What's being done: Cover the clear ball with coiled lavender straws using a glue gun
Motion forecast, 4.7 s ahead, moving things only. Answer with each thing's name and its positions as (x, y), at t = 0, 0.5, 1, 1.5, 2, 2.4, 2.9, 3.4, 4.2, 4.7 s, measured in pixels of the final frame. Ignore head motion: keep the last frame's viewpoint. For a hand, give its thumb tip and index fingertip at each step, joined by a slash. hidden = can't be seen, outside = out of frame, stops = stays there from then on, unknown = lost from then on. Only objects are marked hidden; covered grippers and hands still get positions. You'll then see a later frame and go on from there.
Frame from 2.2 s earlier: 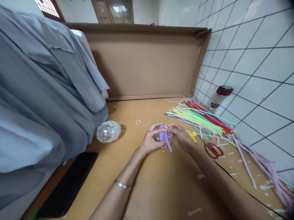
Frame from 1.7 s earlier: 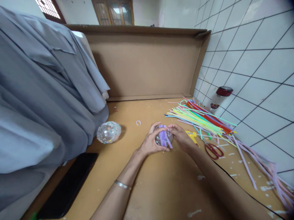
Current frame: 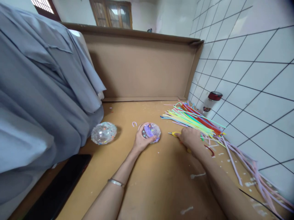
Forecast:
yellow glue gun: (178, 135) (179, 134) (181, 113) (173, 113) (168, 118) stops
right hand: (175, 134)/(182, 136) (181, 136)/(186, 135) (178, 120)/(179, 120) (168, 120)/(173, 120) (172, 124)/(175, 121) stops

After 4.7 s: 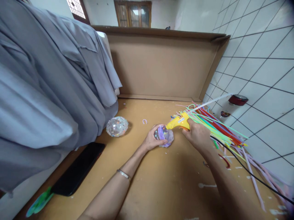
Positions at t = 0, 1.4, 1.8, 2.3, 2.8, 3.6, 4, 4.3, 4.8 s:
yellow glue gun: (180, 122) (181, 122) (186, 120) (184, 131) (187, 133) (195, 137) stops
left hand: (168, 142)/(165, 127) (168, 143)/(165, 127) (168, 142)/(164, 126) (170, 144)/(167, 127) (171, 145)/(168, 129) stops
right hand: (183, 128)/(187, 126) (184, 128)/(187, 127) (186, 126)/(190, 126) (184, 133)/(192, 133) (171, 131)/(168, 134) (174, 136)/(171, 139) (174, 137)/(172, 141) (174, 139)/(172, 143) (173, 138)/(170, 141)

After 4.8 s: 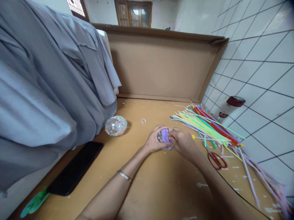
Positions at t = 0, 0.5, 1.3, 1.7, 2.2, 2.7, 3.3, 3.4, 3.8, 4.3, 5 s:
clear ball with lavender straw wrapping: (165, 138) (166, 139) (166, 138) (166, 138) (161, 132) (160, 130) (165, 136) stops
yellow glue gun: (193, 137) (193, 137) (193, 137) (193, 137) (182, 135) (183, 133) (188, 119) (186, 120) (182, 121) stops
left hand: (171, 145)/(169, 129) (172, 145)/(169, 130) (172, 149)/(170, 131) (171, 147)/(167, 129) (166, 138)/(158, 122) (165, 137)/(156, 122) (168, 143)/(163, 126) (168, 143)/(163, 125) (169, 145)/(164, 127) stops
right hand: (172, 138)/(169, 140) (173, 138)/(170, 140) (172, 137)/(170, 139) (171, 132)/(169, 133) (181, 140)/(187, 139) (186, 137)/(190, 136) (190, 124)/(195, 124) (189, 125)/(194, 124) (185, 126)/(189, 125) stops

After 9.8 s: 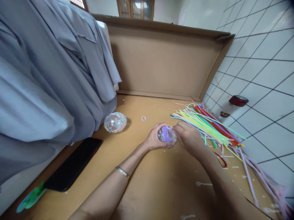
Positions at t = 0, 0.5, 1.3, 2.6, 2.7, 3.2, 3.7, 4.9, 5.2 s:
right hand: (175, 130)/(174, 133) (175, 131)/(172, 133) (173, 136)/(170, 137) (173, 135)/(169, 137) (173, 135)/(169, 137) (174, 134)/(169, 136) (172, 132)/(170, 130) (173, 129)/(171, 130) (172, 129)/(169, 131)

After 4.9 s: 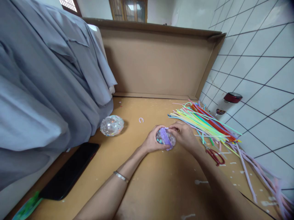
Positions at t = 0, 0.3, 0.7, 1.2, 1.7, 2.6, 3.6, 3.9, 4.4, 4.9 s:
clear ball with lavender straw wrapping: (165, 138) (166, 138) (165, 139) (166, 139) (157, 130) (163, 135) stops
yellow glue gun: (193, 135) (193, 135) (193, 135) (193, 135) (184, 135) (187, 119) (180, 120) stops
left hand: (169, 147)/(165, 128) (170, 149)/(167, 129) (170, 149)/(168, 129) (170, 150)/(168, 129) (162, 136)/(155, 122) (167, 143)/(161, 125) (167, 145)/(163, 126) stops
right hand: (169, 129)/(168, 130) (169, 129)/(166, 131) (168, 129)/(167, 131) (169, 130)/(168, 132) (185, 133)/(189, 134) (189, 125)/(196, 122) (183, 126)/(188, 124) stops

